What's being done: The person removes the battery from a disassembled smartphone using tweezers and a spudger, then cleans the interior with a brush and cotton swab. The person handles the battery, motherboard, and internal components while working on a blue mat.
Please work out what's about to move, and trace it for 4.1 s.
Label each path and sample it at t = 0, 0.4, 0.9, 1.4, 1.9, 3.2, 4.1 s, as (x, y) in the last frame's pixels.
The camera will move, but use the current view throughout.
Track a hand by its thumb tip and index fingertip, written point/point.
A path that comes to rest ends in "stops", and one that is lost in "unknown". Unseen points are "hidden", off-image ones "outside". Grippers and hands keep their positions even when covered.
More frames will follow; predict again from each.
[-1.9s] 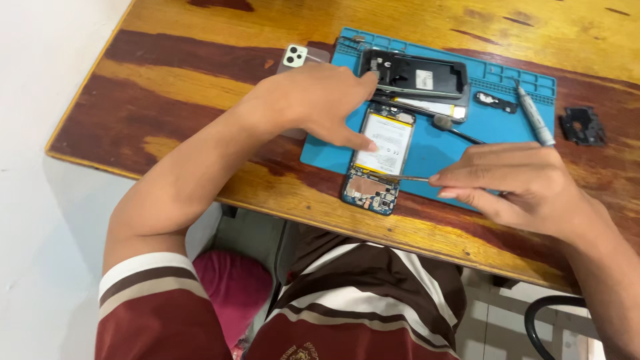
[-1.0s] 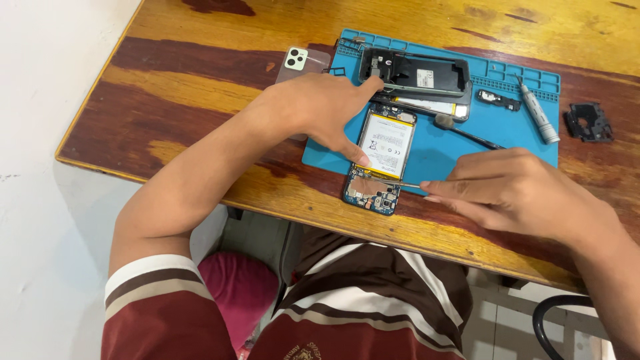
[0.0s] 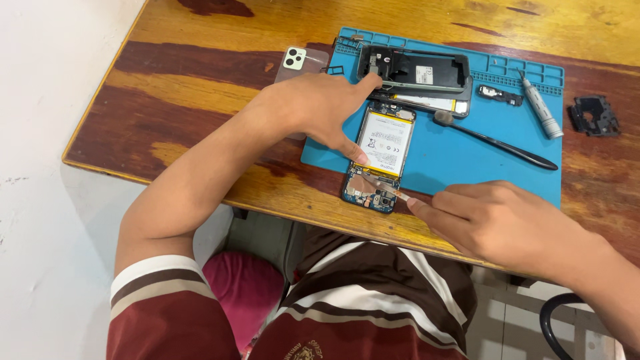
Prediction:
flat metal spudger: (408, 199) (410, 191) (430, 191) (428, 196) (427, 202) (417, 218) (385, 198)
right hand: (443, 230)/(410, 196) (436, 216)/(419, 192) (453, 206)/(439, 198) (454, 218)/(446, 205) (453, 232)/(430, 203) (448, 249)/(432, 226) (407, 242)/(396, 210)

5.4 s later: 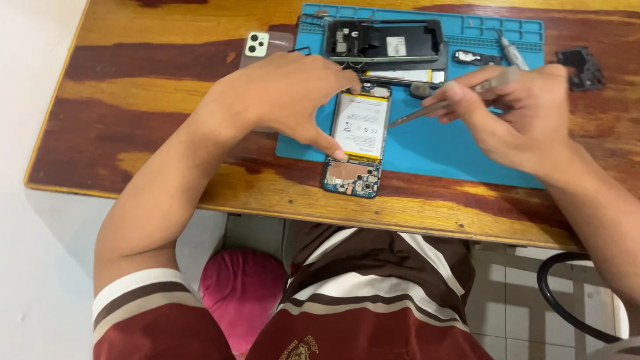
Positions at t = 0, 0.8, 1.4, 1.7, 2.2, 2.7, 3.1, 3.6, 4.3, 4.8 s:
white battery with yellow edges: (361, 127) (361, 127) (360, 128) (363, 125) (368, 100) (387, 62) (388, 72) (383, 80) stops
flat metal spudger: (452, 99) (436, 98) (442, 88) (446, 86) (467, 76) (465, 85) (501, 37) (480, 104) (468, 114) (456, 124)
black-handled brush: (422, 92) (422, 92) (422, 92) (422, 92) (422, 92) (422, 92) (422, 92) (466, 120) (471, 113) (470, 125)
left hand: (334, 159)/(350, 90) (329, 165)/(352, 91) (332, 163)/(353, 90) (347, 166)/(356, 95) (365, 147)/(368, 65) (378, 111)/(398, 4) (384, 120)/(393, 18) (383, 128)/(394, 24) (381, 123)/(386, 28) (378, 125)/(392, 27)
right hand: (453, 83)/(447, 99) (426, 95)/(420, 99) (432, 84)/(421, 96) (446, 68)/(425, 94) (483, 54)/(453, 78) (461, 78)/(442, 92) (495, 46)/(496, 75) (467, 130)/(468, 113) (455, 131)/(425, 109) (440, 141)/(414, 125)

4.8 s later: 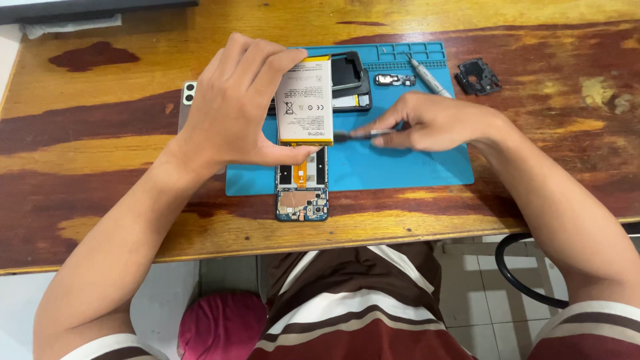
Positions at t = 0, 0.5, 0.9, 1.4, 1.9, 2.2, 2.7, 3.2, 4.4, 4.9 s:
white battery with yellow edges: (305, 101) (306, 106) (302, 108) (297, 107) (296, 110) (297, 109) (301, 111) (300, 113) (304, 116) (304, 118)
flat metal spudger: (380, 132) (400, 126) (392, 118) (385, 132) (365, 166) (375, 181) (397, 114) (390, 154) (467, 87) (470, 93)
black-handled brush: (390, 131) (406, 129) (397, 120) (387, 137) (377, 164) (380, 180) (411, 120) (411, 153) (481, 110) (488, 117)
left hand: (310, 143)/(301, 55) (311, 147)/(303, 65) (306, 149)/(298, 68) (302, 152)/(289, 71) (301, 154)/(290, 74) (303, 151)/(291, 72) (303, 153)/(294, 77) (303, 156)/(295, 77) (307, 156)/(298, 81) (307, 157)/(299, 82)
right hand: (370, 149)/(345, 138) (399, 142)/(381, 144) (384, 131)/(366, 132) (371, 150)/(353, 150) (363, 195)/(332, 175) (376, 196)/(350, 181) (398, 121)/(406, 127) (401, 161)/(410, 170) (459, 101)/(462, 111) (463, 109)/(468, 121)

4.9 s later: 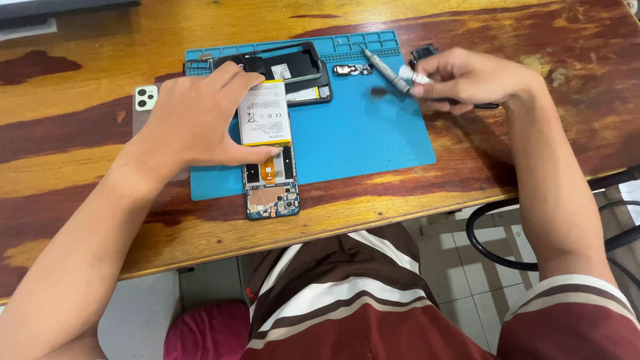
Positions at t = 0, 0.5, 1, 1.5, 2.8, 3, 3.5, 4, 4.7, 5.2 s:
white battery with yellow edges: (264, 114) (265, 113) (264, 114) (264, 113) (232, 73) (227, 71) (202, 39) (219, 53) (224, 55) (226, 57)
flat metal spudger: (420, 78) (420, 116) (424, 103) (447, 86) (378, 102) (356, 104) (284, 71) (277, 68) (267, 68) (263, 69)
black-handled brush: (438, 99) (426, 131) (433, 116) (449, 104) (369, 114) (375, 121) (364, 119) stops
left hand: (272, 154)/(254, 78) (273, 153)/(256, 77) (272, 156)/(255, 78) (270, 155)/(255, 80) (255, 114)/(208, 42) (250, 111)/(202, 39) (227, 70)/(184, 12) (236, 78)/(209, 31) (239, 80)/(211, 36) (241, 82)/(213, 39)
right hand: (416, 93)/(421, 104) (426, 126)/(430, 140) (426, 116)/(433, 123) (438, 103)/(449, 112) (372, 117)/(376, 112) (353, 118)/(351, 105) (285, 81)/(280, 67) (277, 79)/(274, 64) (266, 78)/(262, 68) (262, 76)/(261, 66)

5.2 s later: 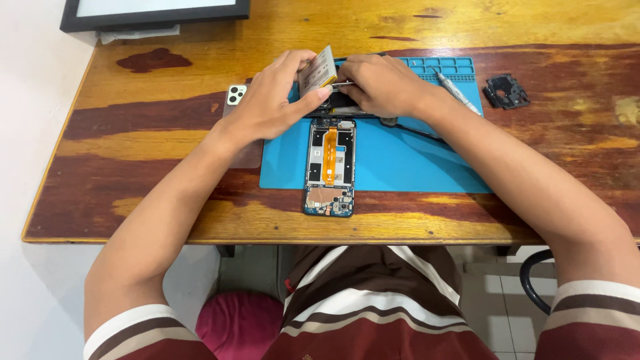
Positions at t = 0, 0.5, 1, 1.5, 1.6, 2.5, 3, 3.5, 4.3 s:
white battery with yellow edges: (318, 71) (320, 73) (320, 76) (319, 75) (318, 76) (320, 83) (325, 101) (278, 118) (284, 138)
flat metal spudger: (346, 84) (349, 84) (359, 85) (356, 84) (355, 84) (383, 44) (373, 47) (389, 97) (353, 186)
left hand: (326, 92)/(311, 56) (328, 95)/(311, 57) (327, 97)/(312, 60) (326, 97)/(311, 60) (326, 97)/(311, 61) (328, 123)/(315, 48) (328, 138)/(324, 66) (277, 147)/(272, 97) (277, 172)/(280, 113)
right hand: (344, 90)/(345, 81) (344, 92)/(345, 83) (357, 95)/(353, 85) (356, 93)/(354, 85) (356, 93)/(353, 84) (370, 51)/(372, 37) (369, 58)/(374, 52) (381, 109)/(381, 99) (341, 225)/(348, 182)

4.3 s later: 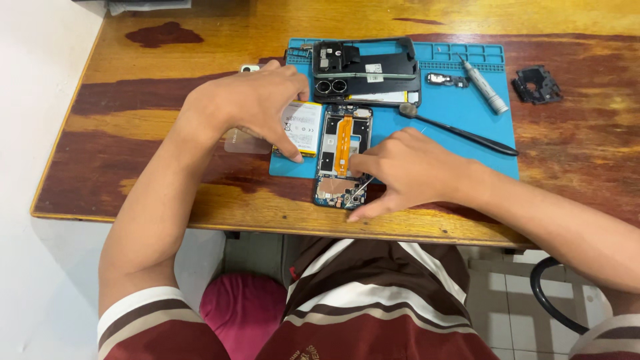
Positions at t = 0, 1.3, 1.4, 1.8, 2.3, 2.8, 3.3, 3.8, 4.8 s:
white battery with yellow edges: (301, 128) (288, 115) stops
opened smartphone with exposed motherboard: (343, 157) (374, 156) (373, 158) (370, 157) (365, 108) (343, 109) (354, 103) stops
flat metal spudger: (370, 181) (412, 162) (415, 154) (418, 151) (440, 76) (416, 102) (417, 107) (405, 110) (377, 117)
left hand: (291, 162)/(297, 100) (377, 125)/(362, 100) (386, 120)/(370, 96) (368, 175)/(381, 142) (370, 104)/(390, 78) (344, 70)/(381, 68) (349, 68)/(395, 67) (326, 51)/(398, 75) (320, 46)/(391, 74)
right hand: (355, 222)/(364, 176) (416, 202)/(413, 129) (421, 198)/(395, 122) (431, 176)/(381, 117) (453, 91)/(445, 87) (402, 112)/(403, 105) (403, 117)/(399, 117) (405, 118)/(393, 104) (396, 137)/(376, 113)

